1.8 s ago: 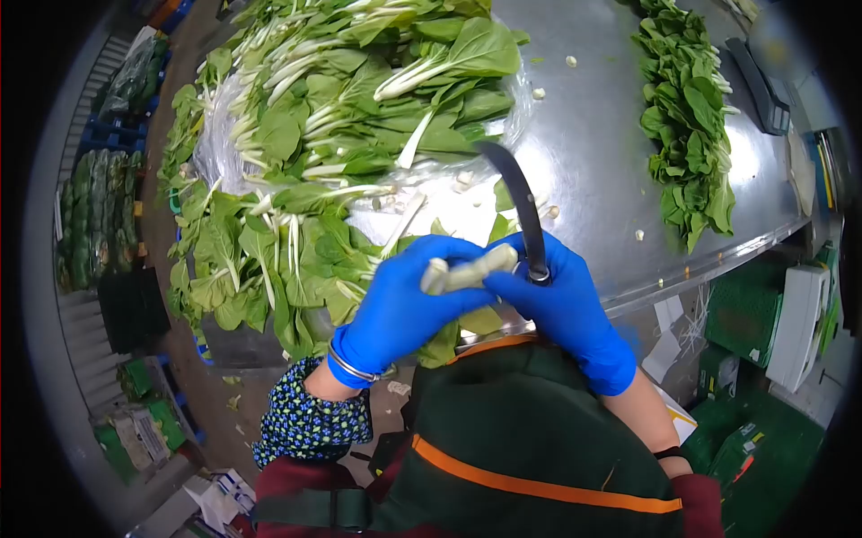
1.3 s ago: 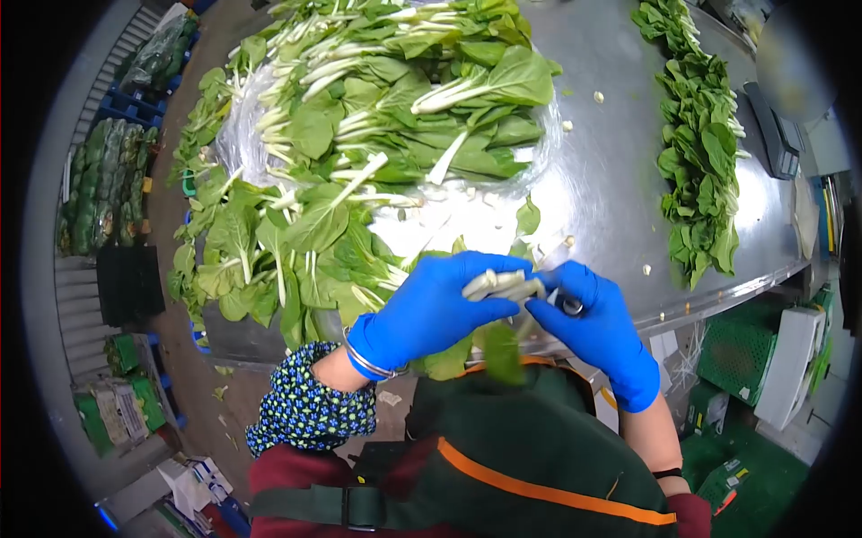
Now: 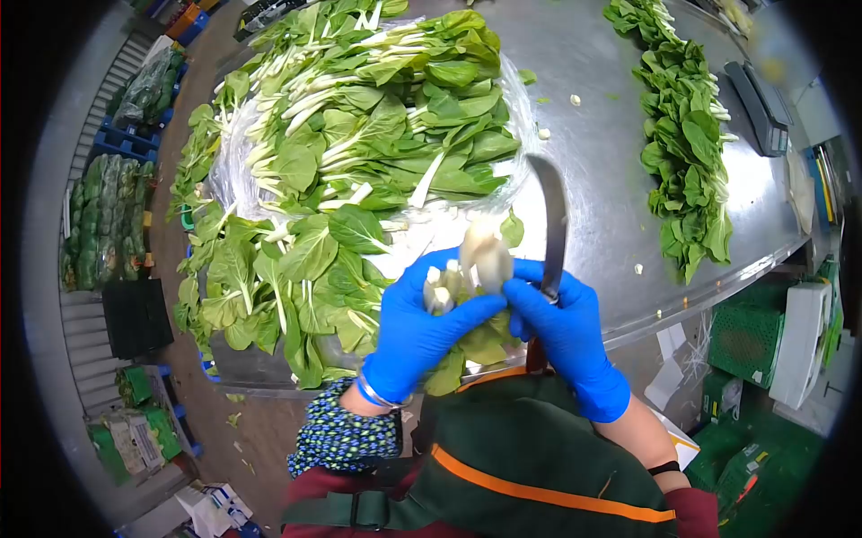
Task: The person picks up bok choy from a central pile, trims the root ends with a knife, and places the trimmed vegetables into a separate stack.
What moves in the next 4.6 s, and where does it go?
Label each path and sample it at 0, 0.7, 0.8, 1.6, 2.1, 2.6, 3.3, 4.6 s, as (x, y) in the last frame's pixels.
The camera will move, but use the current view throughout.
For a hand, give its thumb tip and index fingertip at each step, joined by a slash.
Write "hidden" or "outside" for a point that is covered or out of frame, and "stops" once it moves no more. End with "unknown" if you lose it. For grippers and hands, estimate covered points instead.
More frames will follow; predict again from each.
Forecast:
curved knife with red handle: (552, 262) (582, 249) (606, 248) (633, 270) (573, 257) (609, 280) (650, 272) (547, 298)
bunch of bok choy: (471, 289) (426, 301) (379, 268) (434, 240) (336, 263) (568, 262) (698, 233) (698, 233)
loose bok choy leaves: (427, 339) (427, 339) (427, 339) (427, 339) (427, 339) (427, 339) (313, 279) (236, 305)
left hand: (494, 302)/(468, 254) (452, 280)/(432, 235) (396, 244)/(365, 187) (341, 187)/(354, 153) (279, 211)/(291, 190) (613, 228)/(606, 201) (330, 343)/(334, 310) (452, 351)/(458, 336)
right hand: (509, 293)/(502, 271) (539, 276)/(534, 258) (567, 262)/(550, 243) (595, 274)/(583, 249) (561, 270)/(564, 245) (593, 300)/(609, 253) (639, 266)/(628, 259) (532, 314)/(525, 294)

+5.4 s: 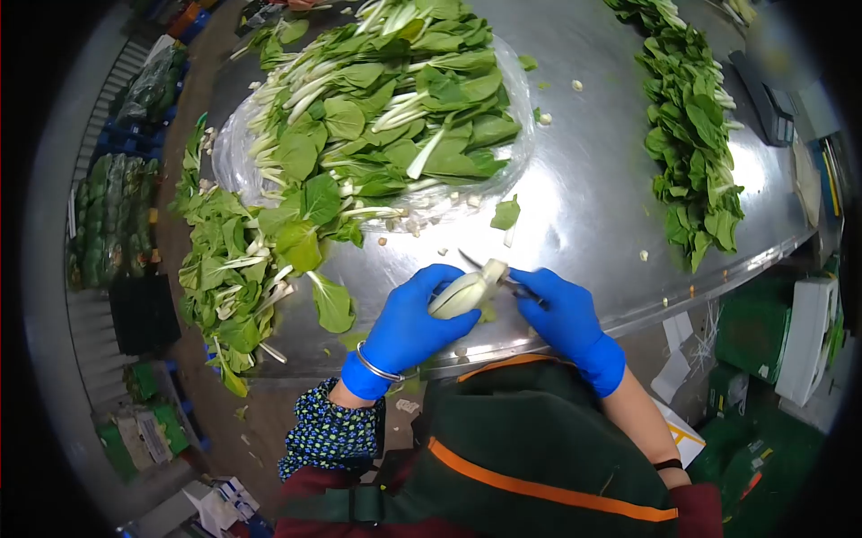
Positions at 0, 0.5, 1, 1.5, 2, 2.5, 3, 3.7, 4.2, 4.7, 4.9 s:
curved knife with red handle: (509, 281) (547, 269) (515, 288) (603, 292) (565, 274) (567, 277) (529, 291) (615, 269) (612, 269) (581, 272) (579, 283)
handful of untrimmed bok choy: hidden hidden (426, 112) (449, 95) (354, 160) (401, 194) (401, 194) (401, 194) (401, 194) (401, 194) hidden
bunch of bok choy: hidden hidden hidden hidden hidden (429, 205) (447, 261) (307, 260) (456, 316) (315, 271) (348, 170)
left hand: (476, 314)/(462, 283) (436, 289)/(423, 233) (429, 173)/(421, 128) (462, 125)/(457, 98) (316, 229)/(292, 199) (455, 185)/(440, 163) (452, 274)/(458, 238) (362, 246)/(367, 209) (481, 316)/(488, 295) (331, 250)/(334, 237) (418, 150)/(409, 127)
right hand: (517, 303)/(512, 272) (511, 294)/(504, 278) (499, 312)/(497, 280) (583, 301)/(574, 293) (548, 287)/(537, 277) (549, 297)/(542, 279) (539, 298)/(533, 261) (586, 264)/(576, 256) (581, 268)/(572, 262) (552, 273)/(544, 267) (553, 291)/(546, 282)

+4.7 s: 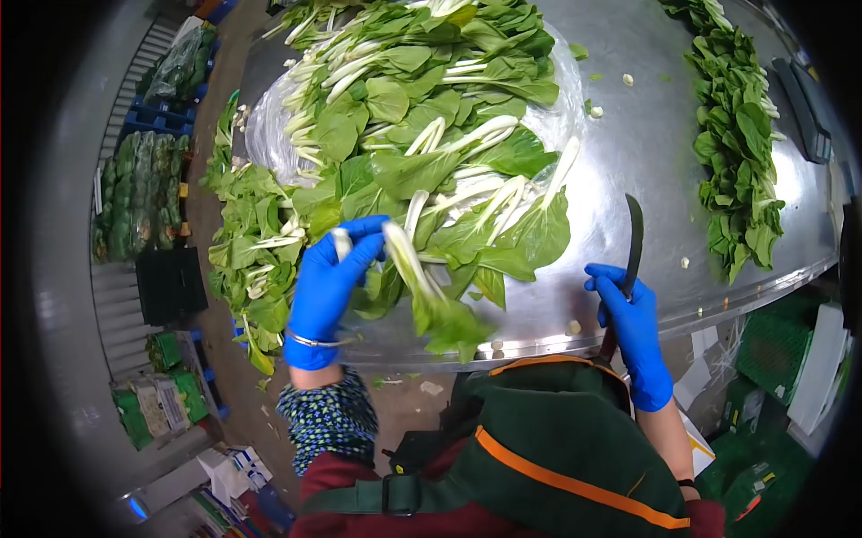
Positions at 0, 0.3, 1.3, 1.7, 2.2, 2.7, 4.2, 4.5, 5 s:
curved knife with red handle: (629, 280) (625, 290) (646, 257) (666, 258) (621, 288) (544, 271) (579, 279) (634, 272) (548, 255)
bunch of bok choy: (357, 262) (393, 157) (379, 221) (444, 230) (414, 163) (489, 297) (483, 321) (455, 211) (506, 276)
left hand: (375, 242)/(378, 226) (469, 138)/(460, 113) (426, 221)/(419, 174) (450, 132)/(503, 145) (431, 136)/(413, 110) (521, 291)/(526, 258) (524, 330)/(524, 273) (496, 186)/(480, 162) (530, 275)/(515, 234)
right hand: (601, 279)/(592, 271) (600, 296)/(592, 286) (608, 253)/(598, 243) (630, 240)/(622, 234) (594, 296)/(586, 280) (570, 274)/(557, 234) (545, 321)/(547, 307) (607, 279)/(595, 268) (577, 265)/(574, 228)

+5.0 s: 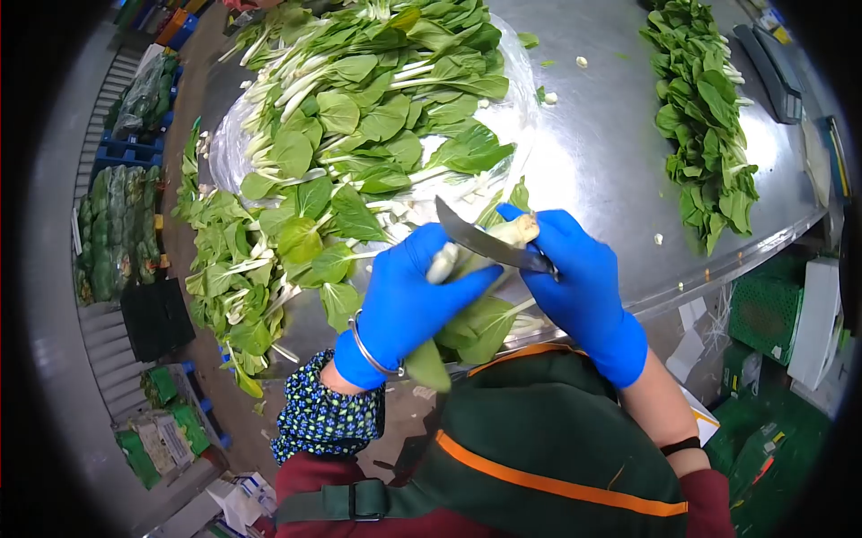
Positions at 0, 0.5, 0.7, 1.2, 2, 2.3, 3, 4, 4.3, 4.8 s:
curved knife with red handle: (501, 250) (533, 264) (593, 220) (591, 251) (685, 250) (749, 230) (617, 244) (597, 264) (604, 278) (607, 285)
bunch of bok choy: (465, 276) (457, 282) (348, 231) (368, 229) (621, 226) (715, 190) stops
handful of untrimmed bok choy: hidden hidden hidden hidden hidden hidden (344, 90) (365, 190) (354, 168) (354, 168)
bunch of bok choy: hidden hidden hidden hidden hidden hidden hidden hidden (413, 190) (431, 183)
loose bok choy leaves: (419, 326) (419, 326) (419, 326) (419, 326) (471, 290) (484, 281) (212, 266) hidden hidden hidden
left hand: (484, 273)/(464, 234) (460, 285)/(457, 252) (377, 240)/(371, 185) (264, 189)/(274, 158) (686, 181)/(674, 168) (546, 319)/(568, 279) (343, 104)/(342, 60) (332, 290)/(339, 278) (374, 236)/(363, 219) (456, 171)/(437, 145)
right hand: (534, 257)/(525, 219) (501, 276)/(503, 241) (542, 227)/(543, 226) (564, 252)/(565, 235) (663, 259)/(655, 245) (747, 213)/(743, 210) (597, 257)/(585, 251) (572, 277)/(563, 265) (583, 286)/(575, 273) (595, 309)/(589, 284)

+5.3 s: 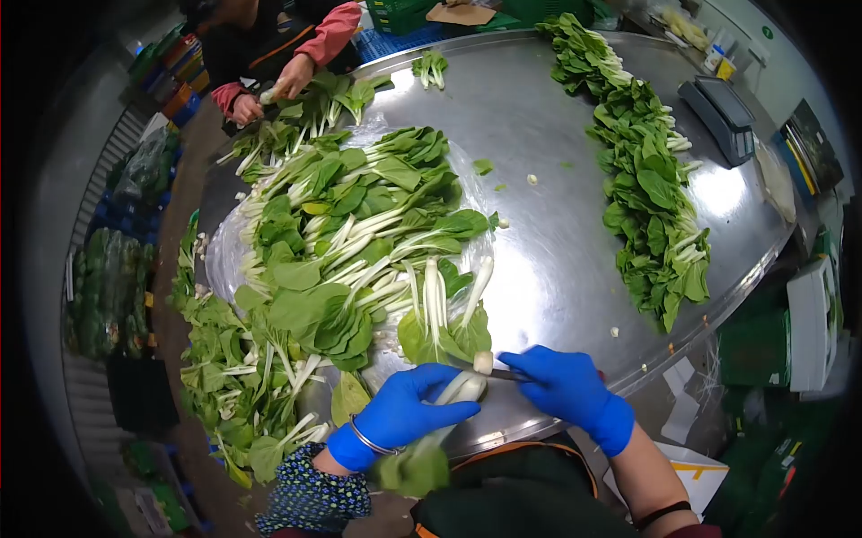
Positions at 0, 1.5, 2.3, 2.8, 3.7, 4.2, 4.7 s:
curved knife with red handle: (498, 373) (473, 371) (529, 350) (527, 362) (529, 327) (475, 356) (493, 351)
bunch of bok choy: (434, 424) (449, 409) (389, 421) (367, 303) (321, 380) (328, 389) (400, 404)
loose bok choy leaves: hidden hidden (483, 390) (459, 392) stops
left hand: (471, 409)/(465, 377) (464, 403)/(459, 367) (412, 408)/(417, 382) (381, 303)/(378, 285) (206, 403)/(223, 353) (236, 366)/(244, 342) (420, 431)/(413, 407)
right hand: (522, 380)/(509, 351) (505, 378)/(491, 349) (507, 381)/(510, 350) (513, 387)/(509, 366) (507, 337)/(500, 327) (467, 366)/(466, 347) (454, 377)/(456, 362)

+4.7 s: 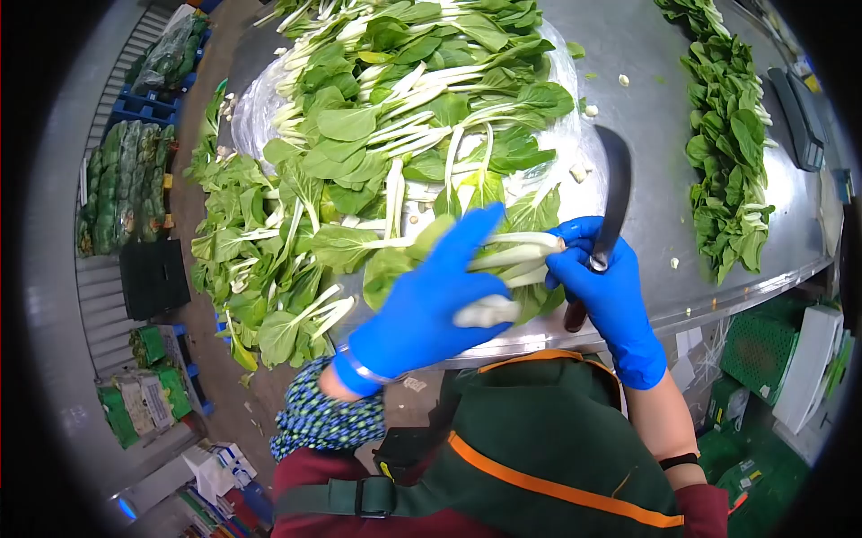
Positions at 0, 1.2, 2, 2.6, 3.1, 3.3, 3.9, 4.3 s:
curved knife with red handle: (606, 235) (502, 236) (728, 286) (747, 255) (757, 261) (678, 255) (623, 286) (559, 206)
bunch of bok choy: (465, 282) (320, 287) (469, 279) (700, 244) (736, 221) (728, 228) stops
single bok choy: hidden hidden hidden hidden hidden hidden (460, 73) (563, 184)
loose bok choy leaves: (514, 282) (514, 282) hidden hidden (393, 287) (307, 259) (275, 271) (275, 271)
left hand: (500, 321)/(499, 288) (238, 353)/(213, 329) (350, 273)/(310, 226) (777, 191)/(762, 171) (428, 322)/(436, 290) (320, 323)/(316, 297) (448, 79)/(449, 66) (528, 227)/(515, 178)
right hand: (555, 257)/(557, 240) (450, 234)/(445, 209) (699, 269)/(681, 252) (727, 239)/(723, 227) (761, 236)/(771, 231) (670, 249)/(661, 230) (598, 292)/(586, 282) (575, 243)/(583, 179)

